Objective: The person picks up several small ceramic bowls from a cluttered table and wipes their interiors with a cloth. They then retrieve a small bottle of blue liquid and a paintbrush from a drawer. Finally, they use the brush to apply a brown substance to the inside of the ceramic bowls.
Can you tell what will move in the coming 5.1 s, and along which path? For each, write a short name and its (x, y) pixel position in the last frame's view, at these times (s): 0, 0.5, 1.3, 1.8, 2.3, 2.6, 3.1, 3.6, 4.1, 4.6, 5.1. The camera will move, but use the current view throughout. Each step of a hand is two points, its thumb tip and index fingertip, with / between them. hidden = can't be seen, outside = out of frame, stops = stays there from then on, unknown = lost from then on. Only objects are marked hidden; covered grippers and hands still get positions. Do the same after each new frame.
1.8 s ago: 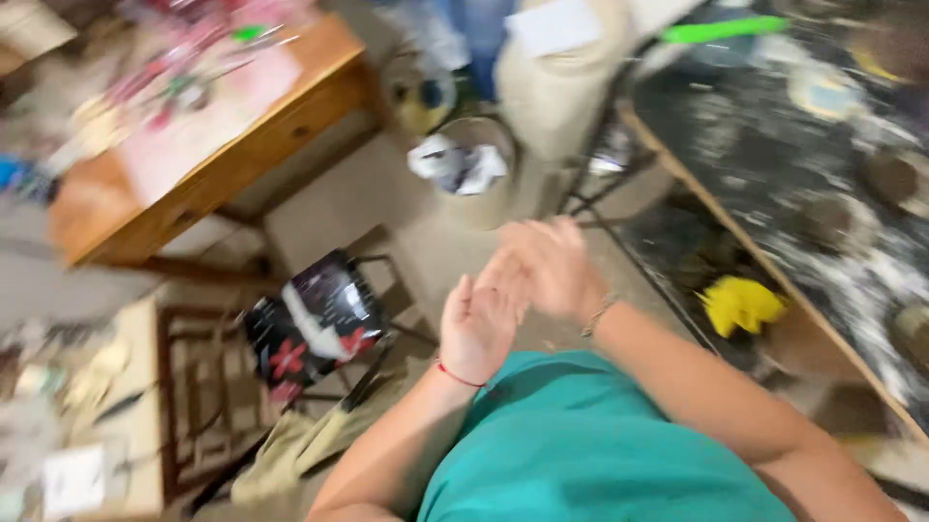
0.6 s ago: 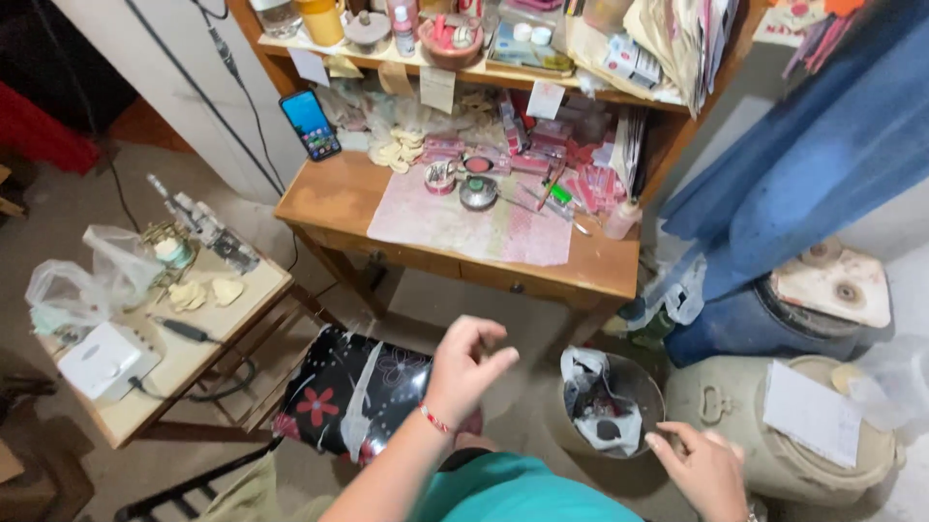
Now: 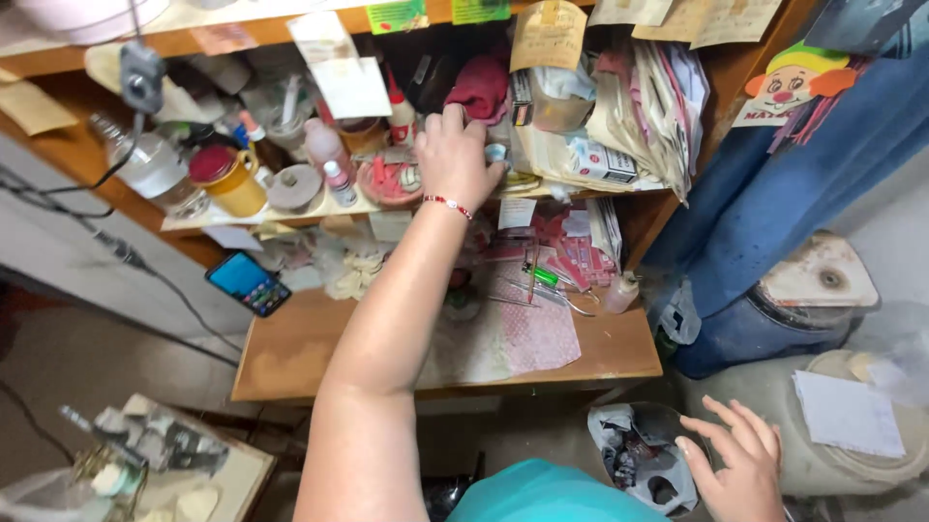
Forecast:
small blue bottle cap: (495, 152) (489, 153) (383, 289) outside outside outside (278, 449) (324, 437) (327, 451) (322, 452) (317, 452)
clear bottle: (149, 167) (149, 167) (149, 167) (149, 167) (159, 183) (156, 224) (324, 362) (345, 361) (345, 374) (328, 375) (321, 376)
left hand: (501, 168)/(477, 141) (500, 163)/(473, 139) (384, 307)/(380, 282) outside/(219, 505) outside outside (294, 461)/(280, 432) (342, 448)/(317, 416) (347, 457)/(319, 431) (343, 457)/(313, 433) (337, 458)/(306, 431)
right hand: (688, 443)/(687, 426) (704, 432)/(702, 412) (634, 374)/(626, 364) (200, 218)/(210, 189) (116, 182)/(137, 120) (128, 236)/(155, 168) (343, 403)/(297, 336) (360, 391)/(312, 381) (368, 402)/(321, 401) (354, 396)/(311, 409) (354, 397)/(307, 403)

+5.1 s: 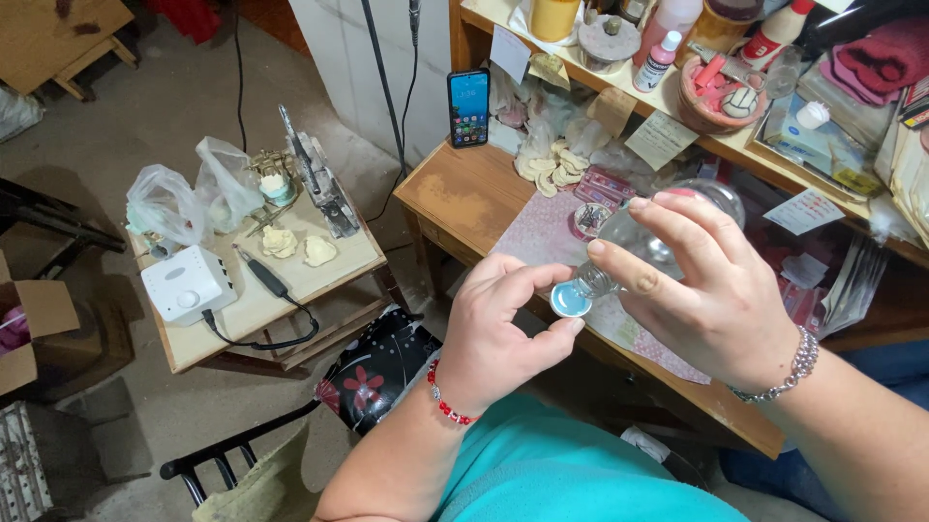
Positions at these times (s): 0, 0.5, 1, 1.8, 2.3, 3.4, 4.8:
small blue bottle cap: (570, 299) (482, 272) (336, 309) (487, 299) outside outside hidden
clear bottle: (653, 239) (545, 195) outside outside hidden hidden hidden
left hand: (570, 316)/(569, 274) (493, 297)/(484, 254) (355, 331)/(348, 296) (475, 326)/(493, 285) outside outside (562, 486)/(574, 458)
right hand: (618, 278)/(599, 252) (530, 223)/(534, 139) outside (577, 233)/(559, 219) outside outside (656, 477)/(649, 467)

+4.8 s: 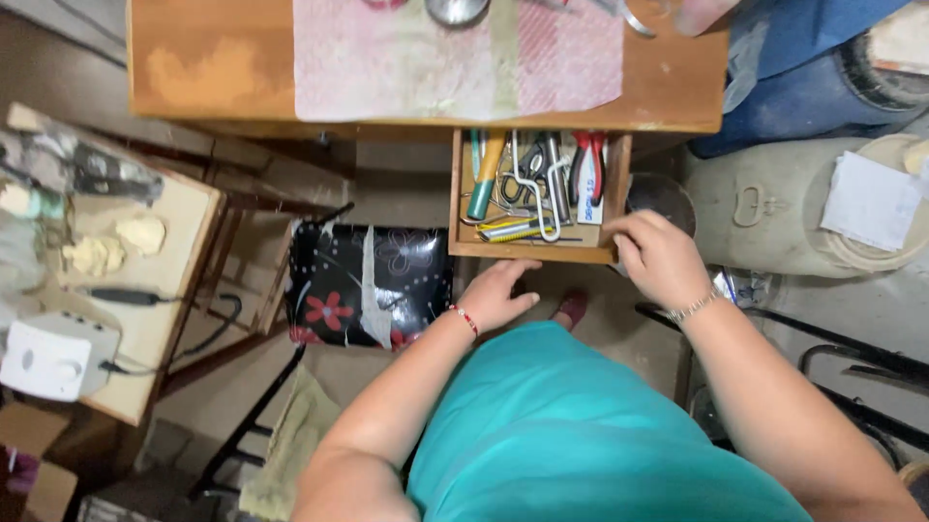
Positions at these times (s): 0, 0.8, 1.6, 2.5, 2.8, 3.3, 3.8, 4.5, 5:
wooden tool drawer: (534, 196) (539, 208) (537, 206) (543, 176) (564, 159) hidden hidden hidden hidden
blue paintbrush: hidden hidden hidden (924, 288) outside outside outside outside outside
left hand: (538, 298)/(538, 264) (534, 334)/(530, 304) (533, 330)/(533, 300) (550, 241)/(550, 216) (585, 224)/(571, 161) outside/(819, 504) outside outside outside
right hand: (617, 239)/(607, 233) (518, 278)/(517, 283) (504, 274)/(508, 276) (878, 291)/(865, 262) outside outside outside outside outside

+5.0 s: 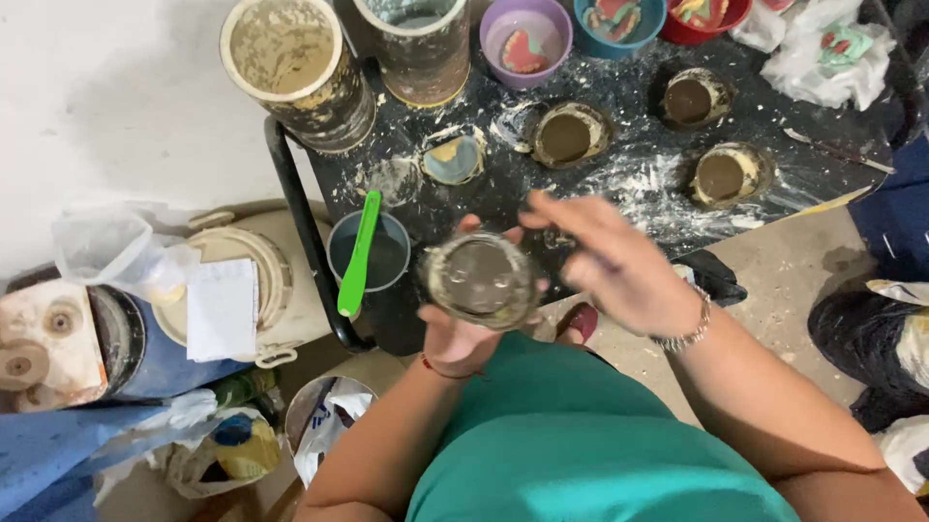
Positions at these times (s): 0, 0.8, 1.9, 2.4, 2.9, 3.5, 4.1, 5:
blue paintbrush: (598, 257) (557, 273) (537, 300) (560, 312) (569, 328) (557, 269) (537, 308) (559, 307)
round brown bowl-like mold: (480, 278) (459, 296) (488, 304) (485, 301) (488, 302) (463, 300) (480, 299) (487, 300)
left hand: (429, 315)/(474, 225) (408, 291)/(474, 261) (444, 286)/(486, 269) (444, 281)/(483, 268) (443, 284)/(482, 268) (426, 278)/(460, 272) (442, 280)/(480, 262) (448, 282)/(483, 263)
right hand: (561, 279)/(538, 210) (526, 266)/(521, 259) (495, 314)/(487, 318) (513, 316)/(505, 315) (523, 321)/(511, 318) (528, 260)/(524, 255) (494, 299)/(484, 300) (528, 310)/(519, 316)

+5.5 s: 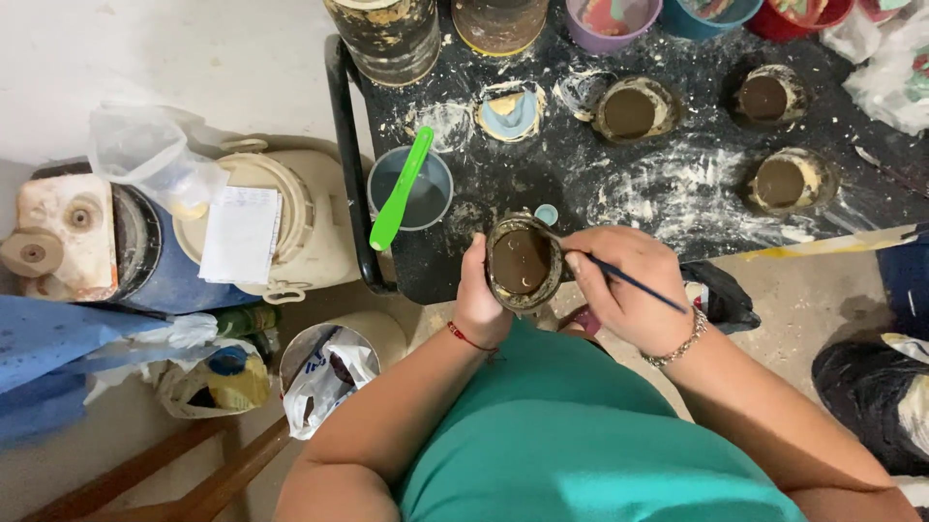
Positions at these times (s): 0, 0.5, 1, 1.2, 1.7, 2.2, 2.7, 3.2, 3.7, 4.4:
blue paintbrush: (613, 271) (657, 221) (615, 231) (617, 272) (586, 250) (580, 259) (656, 196) (607, 227) (620, 272) (657, 256)
round brown bowl-like mold: (521, 261) (507, 256) (505, 253) (509, 253) (510, 255) (512, 254) (505, 246) (501, 234) (517, 233) (519, 235)
left hand: (485, 238)/(521, 224) (478, 225)/(513, 226) (461, 220)/(507, 234) (469, 217)/(507, 224) (474, 219)/(510, 225) (480, 220)/(520, 220) (466, 227)/(505, 214) (498, 266)/(480, 193) (533, 276)/(496, 189) (539, 279)/(496, 195)
right hand: (572, 260)/(558, 257) (612, 219)/(602, 214) (589, 227)/(583, 221) (571, 269)/(557, 270) (546, 264)/(541, 275) (534, 269)/(526, 281) (612, 198)/(598, 191) (581, 220)/(575, 212) (569, 252)/(568, 258) (592, 240)/(586, 249)

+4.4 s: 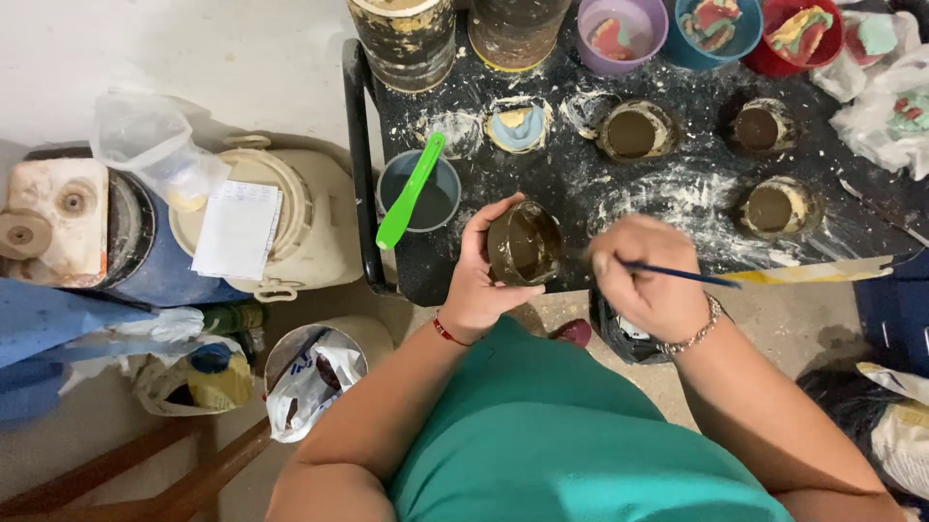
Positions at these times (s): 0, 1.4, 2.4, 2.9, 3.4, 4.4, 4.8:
blue paintbrush: (656, 270) (609, 242) (608, 265) (640, 279) (630, 240) (590, 261) (603, 240)
round brown bowl-like mold: (524, 244) (509, 257) (526, 252) (524, 247) (524, 247) (527, 283) (491, 252)
left hand: (542, 288)/(504, 204) (483, 281)/(499, 226) (519, 283)/(506, 211) (525, 288)/(503, 202) (524, 292)/(504, 200) (472, 239)/(549, 265) (431, 230)/(518, 245)
right hand: (595, 252)/(588, 260) (580, 236)/(575, 229) (571, 255)/(572, 269) (585, 260)/(583, 272) (597, 261)/(585, 233) (549, 325)/(559, 246) (575, 234)/(566, 227)

